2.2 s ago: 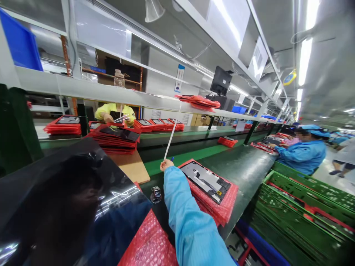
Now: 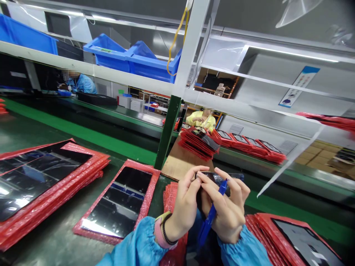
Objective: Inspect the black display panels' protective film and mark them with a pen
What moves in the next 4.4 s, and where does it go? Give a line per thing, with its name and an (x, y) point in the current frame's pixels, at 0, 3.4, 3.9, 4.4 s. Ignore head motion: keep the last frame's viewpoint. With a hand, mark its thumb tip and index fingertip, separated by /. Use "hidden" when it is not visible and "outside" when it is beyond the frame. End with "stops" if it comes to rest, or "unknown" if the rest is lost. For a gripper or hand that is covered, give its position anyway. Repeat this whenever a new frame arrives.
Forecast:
blue pen: (212, 213) hidden hidden (232, 264)
black display panel: (203, 225) outside outside hidden
red bubble-wrap sleeve: (171, 203) outside outside outside
left hand: (200, 175)/(209, 171) outside unknown

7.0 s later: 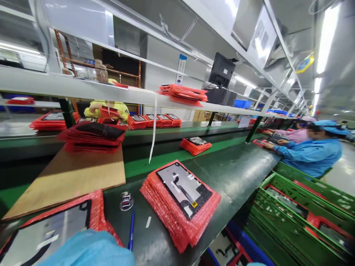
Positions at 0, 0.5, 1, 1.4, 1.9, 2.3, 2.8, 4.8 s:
stack of panels in red sleeves: (196, 146) (196, 146) (196, 146) (196, 146) (186, 144) (184, 144) (183, 144) (208, 171)

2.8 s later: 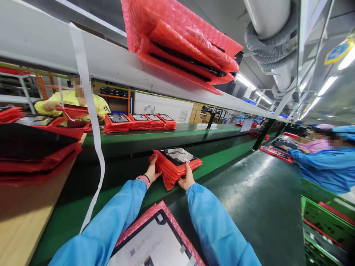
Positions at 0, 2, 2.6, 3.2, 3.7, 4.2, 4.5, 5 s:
stack of panels in red sleeves: (176, 165) outside hidden hidden hidden hidden hidden hidden
right hand: (182, 163)/(179, 164) (250, 240)/(240, 234) unknown

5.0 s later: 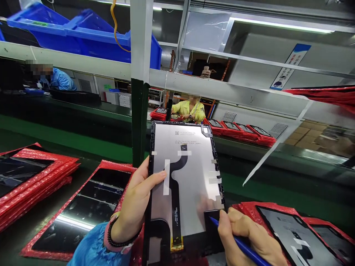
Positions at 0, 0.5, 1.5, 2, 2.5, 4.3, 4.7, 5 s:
blue pen: hidden hidden (266, 235) (287, 236) hidden hidden hidden hidden
black display panel: (185, 194) (180, 184) (193, 190) (203, 187) (208, 186) (180, 166) (172, 178) (171, 179)
left hand: (169, 168)/(168, 154) (163, 163)/(161, 145) (174, 168)/(175, 154) (178, 185)/(203, 183) (204, 254)/outside (132, 150)/(134, 151) unknown
right hand: (221, 208)/(230, 246) (254, 196)/(232, 194) (224, 192)/(220, 196) (265, 194)/(220, 173) (250, 219)/(210, 183) (209, 211)/(203, 186) (225, 214)/(218, 192) (235, 214)/(225, 202)

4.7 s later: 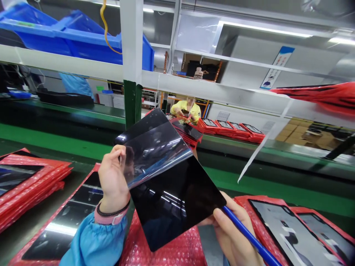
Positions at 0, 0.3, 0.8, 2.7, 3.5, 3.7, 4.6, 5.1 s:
blue pen: (251, 236) (267, 245) (252, 234) (260, 202) (246, 195) (242, 193) (249, 201) (253, 205)
black display panel: (168, 177) (167, 179) (177, 204) (208, 208) (199, 206) (196, 202) (192, 210) (197, 211)
right hand: (215, 206)/(209, 186) (224, 205)/(215, 195) (214, 198)/(207, 187) (229, 193)/(251, 195) unknown

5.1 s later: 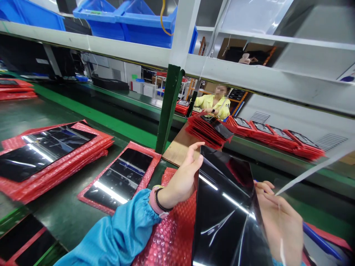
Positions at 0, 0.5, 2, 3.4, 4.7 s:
blue pen: (311, 233) (295, 222) (232, 215) (264, 251) (238, 261)
black display panel: (229, 213) (226, 216) (188, 238) (121, 176) (120, 183)
red bubble-wrap sleeve: (175, 225) (175, 225) (176, 237) (121, 181) (118, 186)
left hand: (204, 154)/(204, 143) (204, 154)/(203, 141) (161, 204)/(158, 196) (118, 163)/(122, 156) (179, 209)/(177, 203)
right hand: (265, 193)/(273, 187) (253, 190)/(260, 182) (210, 198)/(217, 194) (248, 215)/(243, 207) (213, 233)/(216, 250)

